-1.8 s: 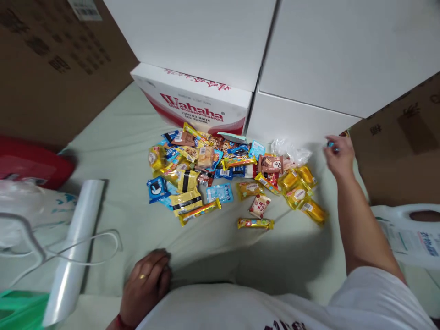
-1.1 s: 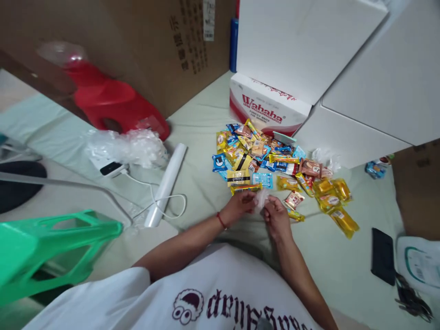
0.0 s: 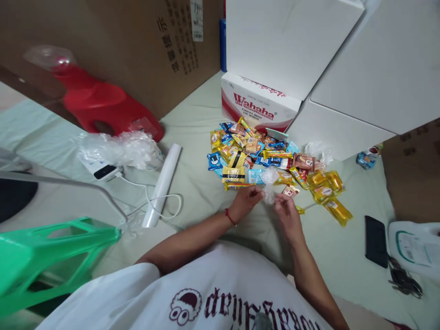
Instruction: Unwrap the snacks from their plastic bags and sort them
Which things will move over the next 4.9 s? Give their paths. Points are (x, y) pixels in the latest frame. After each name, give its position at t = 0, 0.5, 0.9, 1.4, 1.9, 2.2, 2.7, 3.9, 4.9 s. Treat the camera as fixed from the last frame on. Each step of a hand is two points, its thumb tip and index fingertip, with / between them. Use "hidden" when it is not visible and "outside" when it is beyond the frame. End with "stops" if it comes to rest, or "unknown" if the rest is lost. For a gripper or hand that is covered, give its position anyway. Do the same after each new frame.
clear plastic wrap sheet: (269, 193) (266, 192) (266, 190) (266, 201) (271, 210) (273, 202) (280, 206) (261, 214) (266, 215)
left hand: (267, 193)/(261, 198) (249, 185)/(246, 189) (253, 190)/(253, 193) (253, 196)/(249, 194) (267, 203)/(263, 206) (250, 188)/(248, 195) (251, 193)/(246, 188) (240, 204)/(229, 210) (251, 206)/(251, 207)
right hand: (273, 202)/(274, 198) (288, 198)/(288, 199) (271, 193)/(273, 192) (281, 202)/(281, 203) (287, 201)/(289, 202) (306, 197)/(308, 200) (311, 208)/(314, 212) (297, 213)/(297, 216) (234, 230)/(231, 210)

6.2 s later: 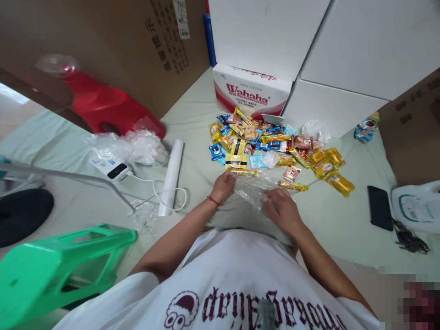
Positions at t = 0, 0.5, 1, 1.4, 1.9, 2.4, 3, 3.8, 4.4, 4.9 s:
clear plastic wrap sheet: (253, 192) (267, 190) (249, 199) (272, 197) (265, 200) (248, 196) stops
light blue snack packet: (257, 161) (257, 161) (257, 161) (257, 161) (257, 161) (265, 142) (249, 192) stops
light blue snack packet: (223, 159) (223, 159) (223, 159) (223, 159) (223, 159) (223, 159) (223, 159) (226, 144) (251, 188) (251, 188)
light blue snack packet: (291, 130) (291, 130) (291, 130) (291, 130) (291, 130) (291, 130) (291, 130) (291, 130) (291, 130) (271, 154)
right hand: (263, 201)/(260, 196) (244, 212)/(236, 199) (271, 197)/(266, 192) (233, 214)/(226, 205) (271, 177)/(264, 179) (271, 142)/(270, 146) (250, 185)/(247, 182) (231, 143)/(233, 144) (259, 163)/(259, 164) unknown

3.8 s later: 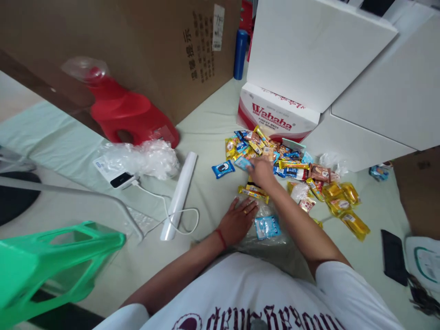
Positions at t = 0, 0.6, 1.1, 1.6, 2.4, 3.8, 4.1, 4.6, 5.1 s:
clear plastic wrap sheet: (265, 240) (265, 240) (265, 240) (265, 240) (268, 219) (254, 210) (256, 219) (254, 220) (265, 216)
light blue snack packet: (267, 227) (267, 227) (267, 227) (267, 227) (267, 227) (260, 219) (259, 223) (259, 223) (267, 219)
light blue snack packet: (243, 164) (264, 217) (264, 217) (264, 217) (264, 217) hidden hidden hidden hidden
light blue snack packet: (307, 159) (307, 159) (286, 181) (258, 211) (263, 212) (259, 213) (257, 218) (258, 219) (268, 216)
left hand: (254, 218)/(259, 206) (247, 207)/(256, 199) (249, 208)/(258, 199) (247, 206)/(256, 199) (241, 202)/(239, 206) (249, 205)/(245, 179) (247, 212)/(252, 213) (243, 217)/(241, 204) (260, 214)/(265, 216)
right hand: (249, 165)/(250, 165) (276, 192)/(274, 190) unknown

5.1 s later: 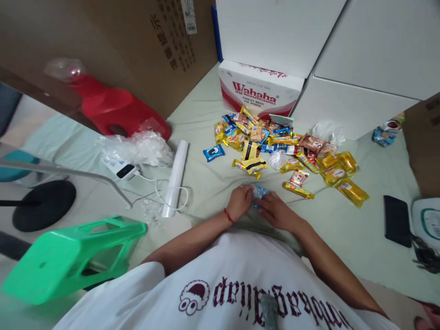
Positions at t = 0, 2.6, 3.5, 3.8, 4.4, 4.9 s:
clear plastic wrap sheet: (258, 193) (390, 141) stops
clear plastic wrap sheet: (329, 132) (329, 132) (272, 184) (267, 190) (268, 188) (272, 180)
light blue snack packet: (258, 195) (390, 141) stops
left hand: (250, 190)/(256, 193) (228, 196)/(230, 194) (258, 183)/(254, 186) (254, 178)/(250, 184) (258, 185)/(255, 181) (253, 179)/(249, 181)
right hand: (261, 208)/(253, 199) (351, 131)/(352, 137) (286, 187)/(286, 192) (280, 193)/(282, 196) (274, 186)/(274, 188) (293, 181)/(293, 183)

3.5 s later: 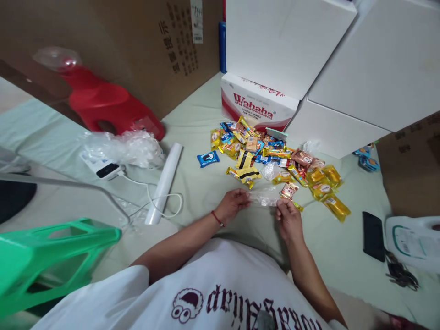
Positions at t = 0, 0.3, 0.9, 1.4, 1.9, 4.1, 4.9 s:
clear plastic wrap sheet: (264, 196) (259, 202) (261, 200) (264, 192) (260, 190) (269, 197) (264, 221)
left hand: (252, 195)/(247, 196) (248, 190)/(243, 195) (252, 196)/(248, 192) (247, 190)/(242, 192) (239, 181)/(235, 185) (264, 224)/(267, 206) (234, 221)/(233, 226)
right hand: (277, 201)/(278, 205) (272, 206)/(273, 209) (266, 198)/(266, 200) (285, 195)/(285, 196) (298, 203)/(296, 203) (279, 191)/(278, 198) (299, 209)/(296, 203)

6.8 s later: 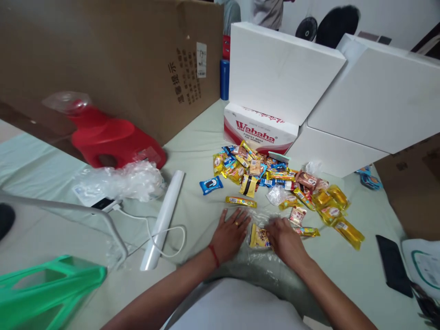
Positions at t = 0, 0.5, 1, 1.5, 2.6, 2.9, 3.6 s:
clear plastic wrap sheet: (263, 255) (263, 255) (263, 255) (260, 250) (262, 237) (263, 236) (265, 234)
yellow snack packet with black stripe: (248, 186) (257, 187) (259, 235) (268, 240) (267, 238) (265, 236) (264, 236)
left hand: (248, 230)/(253, 218) (249, 231)/(253, 217) (249, 231)/(254, 218) (235, 235)/(244, 221) (238, 229)/(233, 242) (237, 223)/(232, 232) (248, 224)/(240, 204)
right hand: (269, 229)/(266, 231) (252, 192)/(260, 178) (262, 247)/(258, 224) (281, 264)/(273, 241) (281, 234)/(288, 251) (286, 236)/(294, 244) (268, 215)/(266, 216)

